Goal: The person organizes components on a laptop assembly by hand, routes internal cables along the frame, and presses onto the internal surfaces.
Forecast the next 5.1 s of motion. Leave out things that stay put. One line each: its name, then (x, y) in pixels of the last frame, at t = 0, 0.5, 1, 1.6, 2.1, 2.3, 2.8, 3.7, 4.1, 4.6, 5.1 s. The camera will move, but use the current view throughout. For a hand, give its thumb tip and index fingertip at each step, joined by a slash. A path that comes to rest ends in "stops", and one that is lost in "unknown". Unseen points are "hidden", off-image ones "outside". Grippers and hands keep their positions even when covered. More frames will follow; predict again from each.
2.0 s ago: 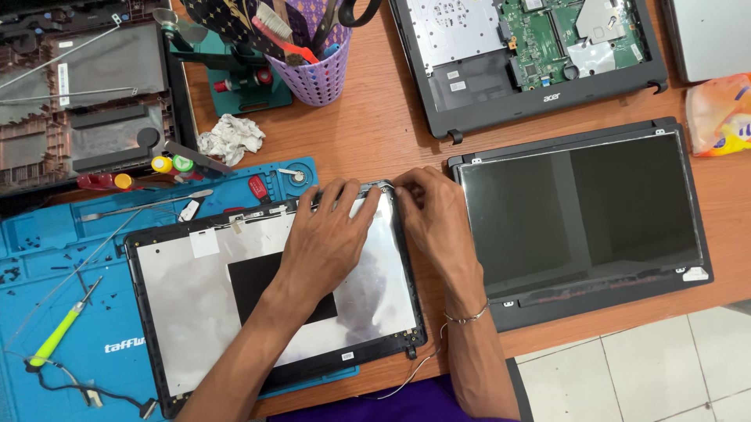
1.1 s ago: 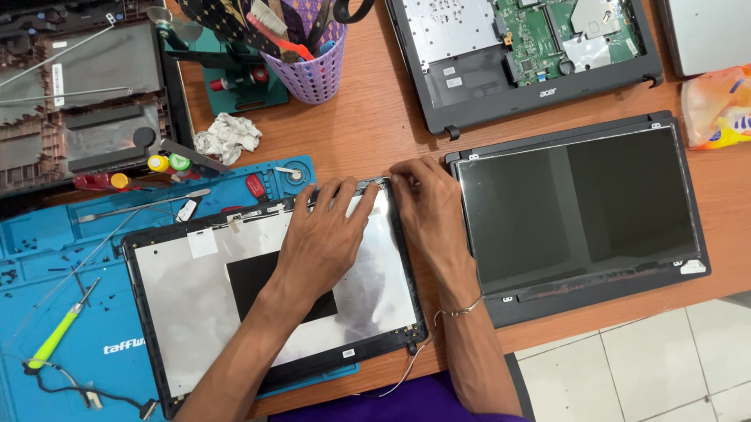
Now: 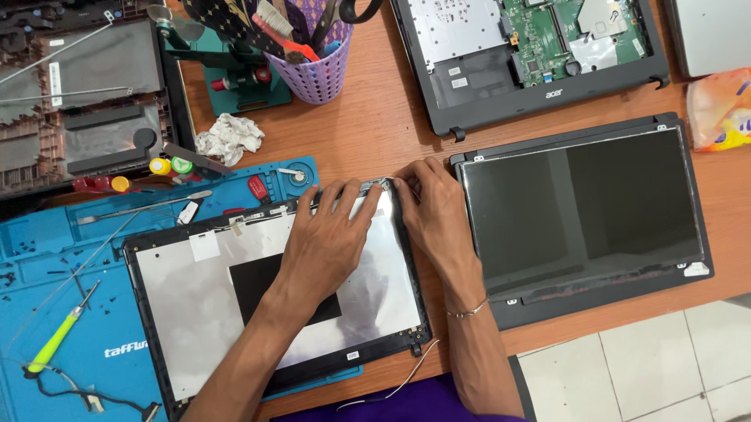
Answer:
thin white antenna cable: (434, 342) (436, 343) (439, 348) (437, 345) (438, 346) (438, 347) (439, 344) (439, 346) (440, 346) (441, 349) (444, 358)
left hand: (363, 224)/(372, 186) (363, 224)/(373, 186) (362, 223)/(374, 185) (362, 224)/(374, 187) (365, 217)/(378, 181) (372, 218)/(379, 181) (371, 218)/(380, 182) (349, 219)/(380, 178) (347, 219)/(383, 176) (355, 214)/(382, 176) (348, 214)/(386, 178)
right hand: (396, 181)/(401, 177) (397, 183)/(403, 179) (395, 185)/(395, 176) (401, 184)/(399, 180) (405, 187)/(399, 180) (402, 186)/(399, 180) (403, 183)/(399, 180) (400, 186)/(401, 181) (400, 187)/(404, 183) (402, 190)/(403, 183) (406, 203)/(405, 197)

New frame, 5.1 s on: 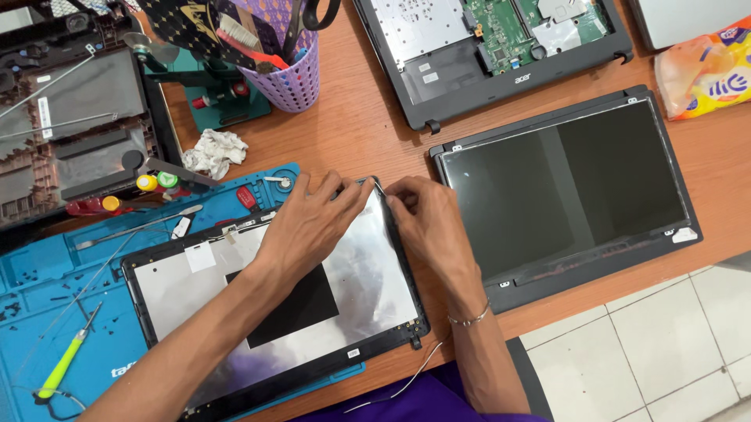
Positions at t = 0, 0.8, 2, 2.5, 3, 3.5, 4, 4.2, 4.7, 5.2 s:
left hand: (335, 213)/(368, 175) (346, 206)/(367, 172) (343, 209)/(369, 172) (337, 211)/(372, 179) (339, 213)/(376, 180) (339, 211)/(372, 177) (336, 215)/(384, 186) (337, 217)/(382, 188) (337, 217)/(383, 186) (333, 222)/(385, 194)
right hand: (390, 196)/(389, 190) (380, 213)/(380, 200) (382, 220)/(378, 205) (385, 223)/(380, 208) (389, 226)/(384, 213) (397, 219)/(395, 206) (397, 224)/(392, 207) (395, 223)/(393, 210) (390, 240)/(387, 223) (390, 241)/(387, 222)

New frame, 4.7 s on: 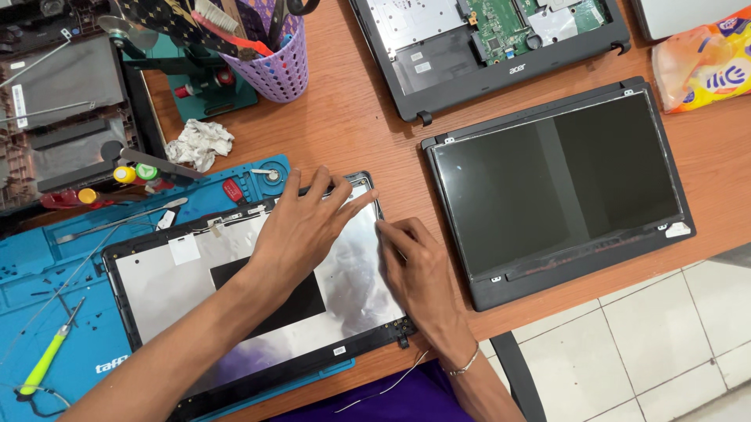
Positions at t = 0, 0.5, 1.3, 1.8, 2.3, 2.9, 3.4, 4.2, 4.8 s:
left hand: (328, 215)/(375, 183) (324, 220)/(377, 191) (328, 222)/(379, 196) (328, 221)/(379, 196) (327, 223)/(379, 197) (326, 225)/(378, 197) (323, 225)/(378, 200) (334, 252)/(383, 222) (339, 257)/(389, 231)
right hand: (382, 238)/(378, 222) (381, 240)/(378, 220) (384, 251)/(381, 229) (388, 252)/(384, 231) (396, 258)/(385, 229) (406, 258)/(387, 229) (404, 257)/(396, 237) (403, 264)/(396, 246) (400, 276)/(396, 257)

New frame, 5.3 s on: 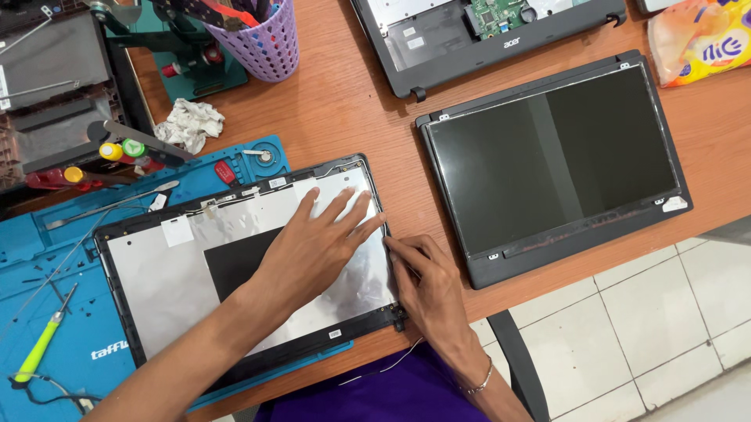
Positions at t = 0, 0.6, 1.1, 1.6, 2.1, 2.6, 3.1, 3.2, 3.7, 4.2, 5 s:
thin white antenna cable: (419, 341) (415, 342) (415, 339) (416, 334) (416, 334) (417, 337) (416, 341) (415, 342) (407, 348) (402, 347) (402, 341)
left hand: (345, 241)/(379, 210) (336, 242)/(382, 215) (332, 242)/(385, 223) (337, 243)/(383, 227) (354, 261)/(380, 226) (353, 272)/(389, 238) (358, 266)/(388, 237) (362, 271)/(387, 236) (359, 272)/(392, 242) (355, 274)/(396, 244) (347, 274)/(395, 243)
right hand: (394, 258)/(387, 237) (389, 263)/(383, 240) (396, 266)/(389, 244) (401, 260)/(398, 244) (402, 260)/(399, 245) (404, 266)/(399, 249) (402, 273)/(402, 261) (403, 275)/(402, 262) (403, 279)/(402, 265) (402, 287)/(398, 264) (409, 290)/(408, 274)

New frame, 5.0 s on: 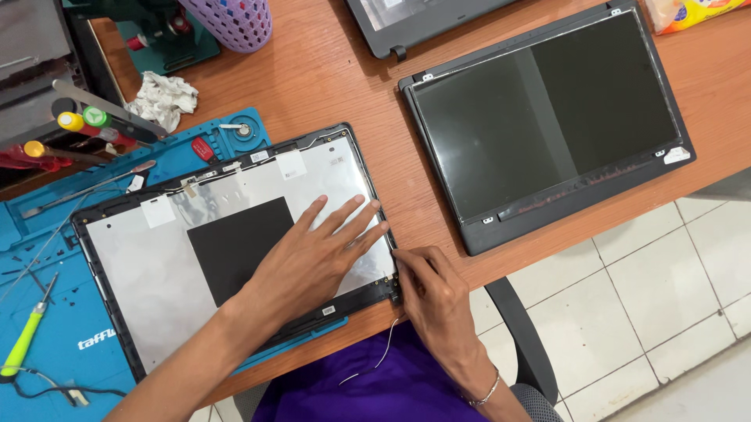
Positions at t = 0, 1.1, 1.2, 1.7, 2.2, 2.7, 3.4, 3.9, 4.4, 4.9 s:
thin white antenna cable: (394, 321) (398, 318) (400, 317) (402, 317) (399, 319) (400, 321) (409, 322) stops
left hand: (335, 255)/(383, 220) (340, 261)/(383, 232) (340, 262)/(384, 231) (343, 256)/(392, 236) (360, 267)/(388, 236) (350, 265)/(393, 239) stops
right hand: (400, 268)/(397, 251) (405, 262)/(403, 247) (406, 260)/(404, 245) (407, 259)/(404, 246) (405, 265)/(404, 252) (401, 269)/(403, 257) (407, 278)/(405, 266) (404, 275)/(402, 264) (402, 278)/(397, 263) (406, 286)/(401, 271)

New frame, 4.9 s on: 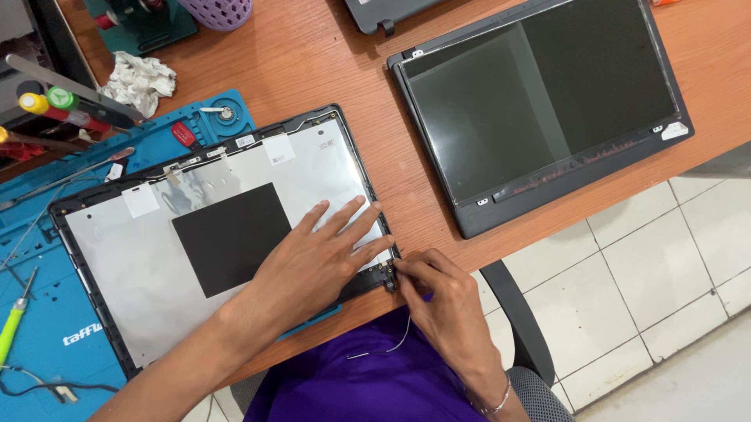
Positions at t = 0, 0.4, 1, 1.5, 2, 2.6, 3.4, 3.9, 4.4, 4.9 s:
laptop lid cover with silver foil lining: (231, 244) (231, 244) (231, 244) (231, 244) (231, 244) (231, 244) (217, 255) (217, 249) (215, 230) (208, 224)
thin white antenna cable: (410, 314) (421, 311) (422, 316) (426, 314) (426, 308) (412, 297) (383, 275) stops
left hand: (343, 257)/(389, 235) (340, 259)/(388, 234) (335, 264)/(388, 236) (343, 261)/(393, 247) (344, 264)/(391, 250) (344, 292)/(382, 256) (103, 320)/(61, 295) (79, 321)/(51, 297) (92, 300)/(61, 279) (266, 274)/(258, 267)
right hand: (401, 277)/(396, 262) (413, 276)/(405, 258) (410, 283)/(402, 260) (415, 286)/(397, 259) (415, 276)/(407, 261) (407, 275)/(404, 262) (375, 243)/(374, 218) (371, 222)/(368, 194) (369, 198)/(365, 172) (406, 234)/(389, 208)

